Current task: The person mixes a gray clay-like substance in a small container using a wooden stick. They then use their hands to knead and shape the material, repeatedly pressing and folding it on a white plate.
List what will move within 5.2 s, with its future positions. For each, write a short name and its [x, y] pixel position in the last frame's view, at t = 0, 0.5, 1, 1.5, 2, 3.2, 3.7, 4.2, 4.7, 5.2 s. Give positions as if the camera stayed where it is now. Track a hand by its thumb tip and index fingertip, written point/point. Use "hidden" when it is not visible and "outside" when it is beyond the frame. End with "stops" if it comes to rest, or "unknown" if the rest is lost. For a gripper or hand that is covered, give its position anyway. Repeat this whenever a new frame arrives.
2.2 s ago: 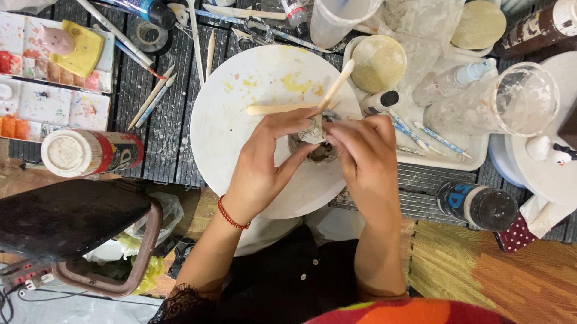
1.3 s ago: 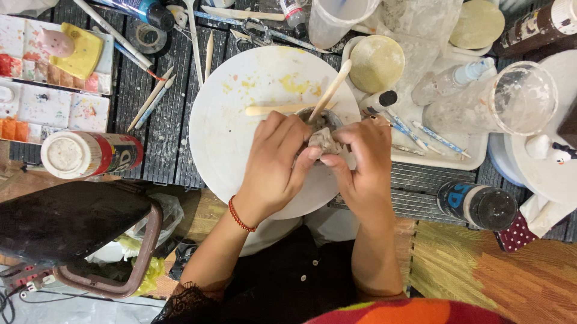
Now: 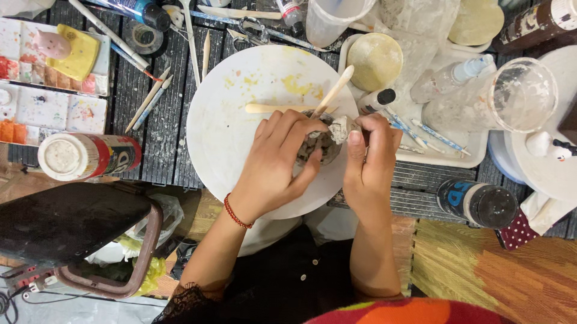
gray clay lump: [339, 131] [340, 132] [339, 133] [324, 141] [310, 137] [309, 138] [309, 135] [307, 133] [317, 139] [320, 141]
left hand: [315, 155]/[319, 132] [302, 160]/[322, 125] [323, 147]/[311, 107] [326, 146]/[316, 125] [306, 136]/[305, 127] [302, 132]/[309, 126] [302, 130]/[308, 121] [302, 130]/[303, 119] [319, 142]/[315, 129] [310, 126]/[309, 131]
right hand: [352, 130]/[354, 125] [355, 133]/[357, 126] [354, 134]/[355, 128] [331, 142]/[335, 138] [327, 135]/[331, 126] [327, 135]/[330, 131] [320, 138]/[333, 139] [311, 144]/[322, 138] [318, 148]/[324, 134] [319, 146]/[323, 141]

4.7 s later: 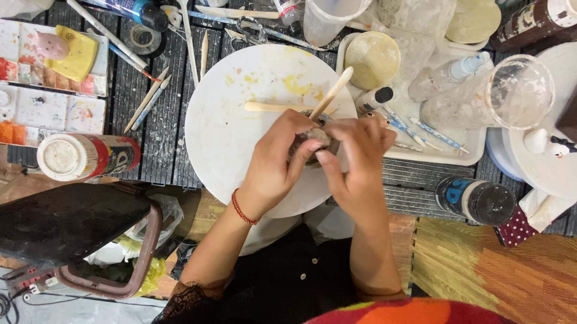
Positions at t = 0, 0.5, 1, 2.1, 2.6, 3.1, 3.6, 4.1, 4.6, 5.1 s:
gray clay lump: [316, 138] [319, 140] [338, 136] [329, 139] [338, 140] [341, 137] [339, 138] [322, 142] [315, 140] [302, 134]
left hand: [318, 141]/[314, 128] [309, 126]/[308, 130] [317, 136]/[321, 126] [322, 130]/[320, 137] [321, 137]/[317, 142] [319, 137]/[311, 130] [319, 144]/[323, 125] [318, 149]/[313, 134] [311, 145]/[309, 130] [299, 140]/[294, 125]
right hand: [317, 147]/[323, 133] [318, 145]/[322, 141] [349, 133]/[345, 134] [339, 142]/[333, 134] [356, 137]/[339, 135] [356, 134]/[345, 125] [358, 134]/[343, 130] [326, 143]/[332, 138] [330, 133]/[328, 133] [315, 143]/[333, 155]

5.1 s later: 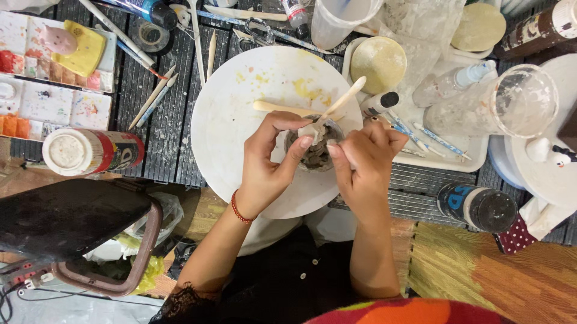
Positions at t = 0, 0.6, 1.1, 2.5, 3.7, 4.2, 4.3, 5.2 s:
gray clay lump: [311, 134] [309, 134] [310, 135] [300, 139] [313, 153] [316, 154] [313, 153] [307, 132]
left hand: [308, 140]/[304, 125] [307, 140]/[302, 125] [303, 142]/[307, 125] [297, 145]/[294, 127] [310, 149]/[313, 140] [311, 150]/[317, 143] [309, 148]/[310, 142] [301, 138]/[296, 118]
right hand: [323, 144]/[341, 156] [314, 151]/[326, 149] [311, 162]/[333, 148] [337, 140]/[340, 147] [307, 153]/[318, 145] [333, 145]/[336, 150] [330, 146]/[342, 151] [329, 148]/[340, 143]

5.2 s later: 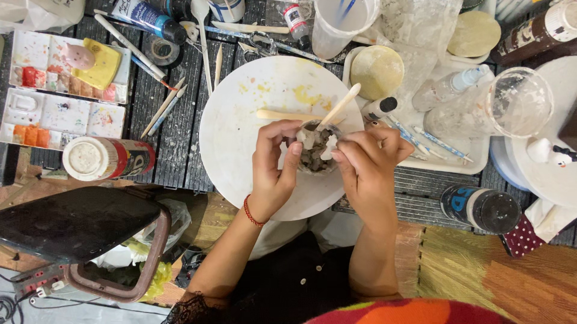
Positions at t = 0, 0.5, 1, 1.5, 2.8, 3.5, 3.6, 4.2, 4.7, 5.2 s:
gray clay lump: [306, 139] [313, 147] [316, 159] [318, 160] [302, 147] [306, 158] [308, 158] [295, 161] [296, 159] [300, 157]
left hand: [300, 144]/[294, 126] [305, 149]/[306, 135] [311, 163]/[293, 153] [314, 160]/[293, 139] [299, 143]/[297, 135] [304, 151]/[299, 154] [305, 151]/[302, 156] [284, 141]/[293, 153] [287, 138]/[296, 148] [291, 137]/[297, 147]
right hand: [327, 153]/[338, 148] [321, 160]/[337, 143] [310, 161]/[322, 158] [322, 155]/[325, 156] [324, 153]/[329, 138] [304, 157]/[308, 162] [305, 158]/[310, 163] [327, 152]/[336, 144] [325, 149]/[334, 146] [323, 154]/[326, 139]

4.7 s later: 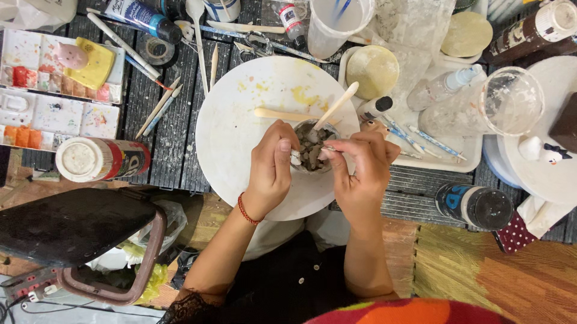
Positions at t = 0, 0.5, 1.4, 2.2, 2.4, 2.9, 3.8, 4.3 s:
gray clay lump: [295, 157] [298, 155] [311, 159] [319, 161] [319, 159] [306, 151] [298, 146] [297, 147]
left hand: [285, 137]/[294, 147] [290, 136]/[296, 146] [306, 154]/[306, 153] [316, 158]/[316, 156] [317, 154]/[315, 153] [300, 145]/[304, 146] [290, 140]/[297, 146] [288, 140]/[296, 144]
right hand: [323, 148]/[332, 145] [321, 153]/[324, 138] [309, 156]/[319, 155] [325, 152]/[326, 164] [326, 150]/[328, 164] [339, 143]/[342, 147] [316, 148]/[327, 145] [322, 149]/[328, 139]

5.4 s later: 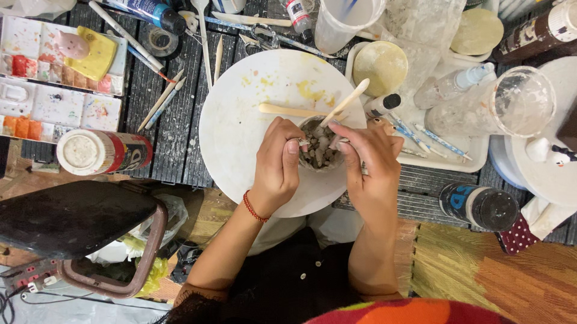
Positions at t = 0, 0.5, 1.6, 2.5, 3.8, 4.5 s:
gray clay lump: [303, 142] [305, 143] [319, 151] [334, 135] hidden hidden
left hand: [295, 138]/[302, 141] [297, 138]/[303, 141] [321, 152]/[311, 155] [310, 138]/[322, 131] outside outside
right hand: [338, 142]/[336, 125] [342, 145]/[346, 140] [318, 166]/[323, 146] [329, 150]/[342, 138] outside outside

